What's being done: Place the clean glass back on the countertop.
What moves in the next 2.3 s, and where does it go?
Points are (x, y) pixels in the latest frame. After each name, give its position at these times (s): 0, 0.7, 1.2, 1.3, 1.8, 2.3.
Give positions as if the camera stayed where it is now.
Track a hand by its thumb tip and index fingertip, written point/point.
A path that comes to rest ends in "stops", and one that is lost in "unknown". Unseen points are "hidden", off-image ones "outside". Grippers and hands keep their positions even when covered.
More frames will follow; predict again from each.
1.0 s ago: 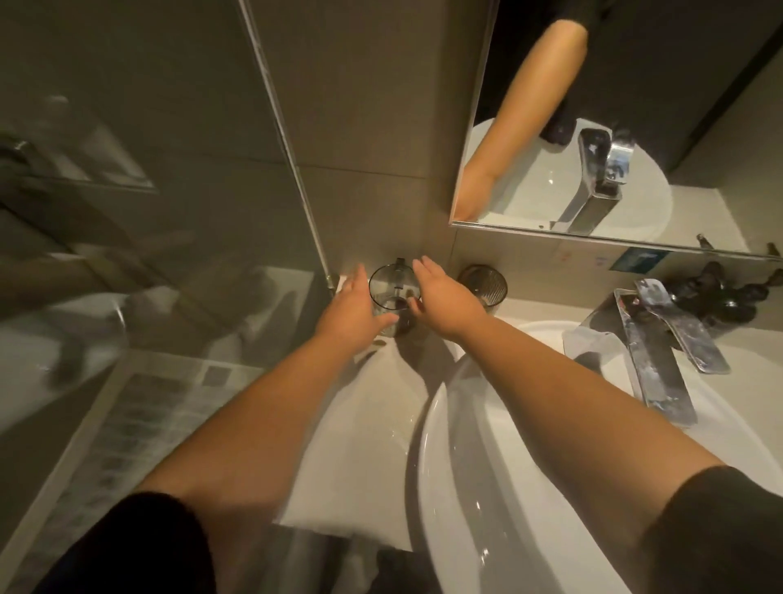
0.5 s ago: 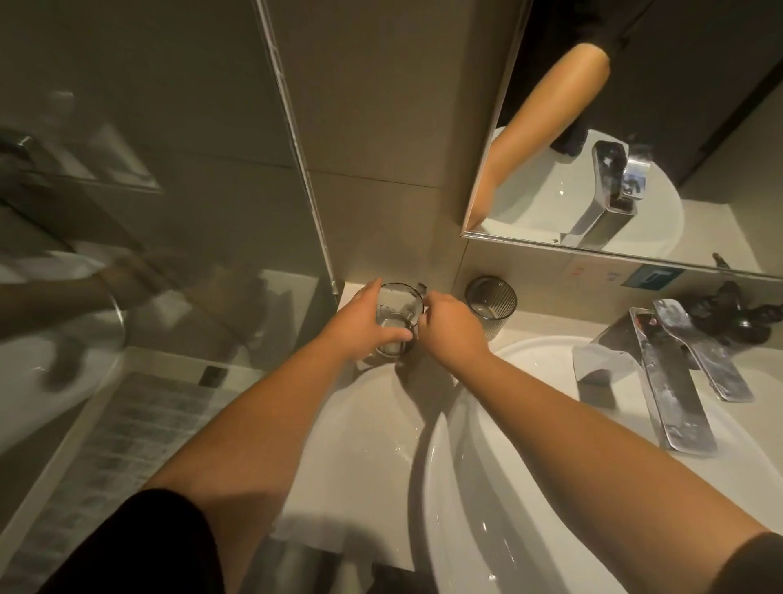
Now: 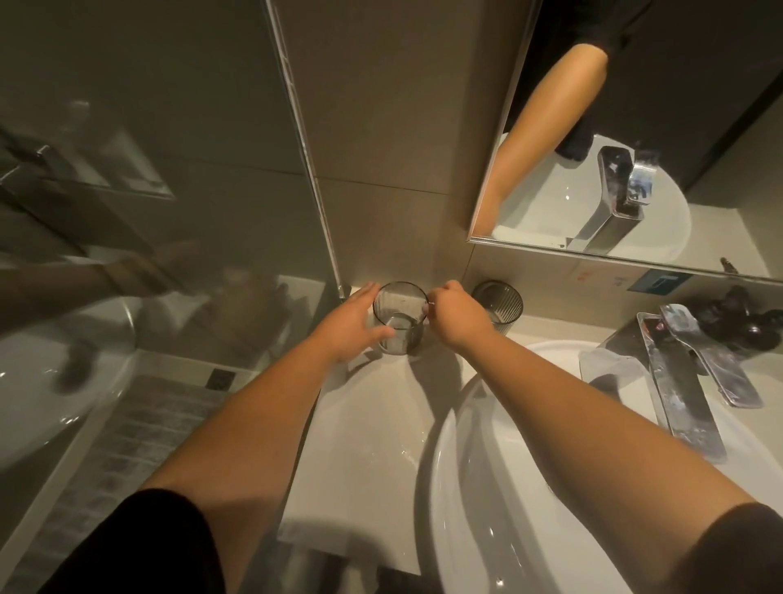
clear ribbed glass mug with handle: (400, 316) (409, 310) (409, 313) (410, 311) (417, 297) (417, 297)
left hand: (392, 329)/(374, 280) (391, 303)/(399, 296) (386, 304)/(399, 296) (387, 304)/(399, 298) (393, 292)/(403, 293) (393, 287)/(406, 286)
right hand: (429, 309)/(432, 311) (406, 317)/(431, 303) (409, 330)/(438, 286) (410, 327)/(438, 287) (418, 311)/(434, 295) (419, 309)/(437, 292)

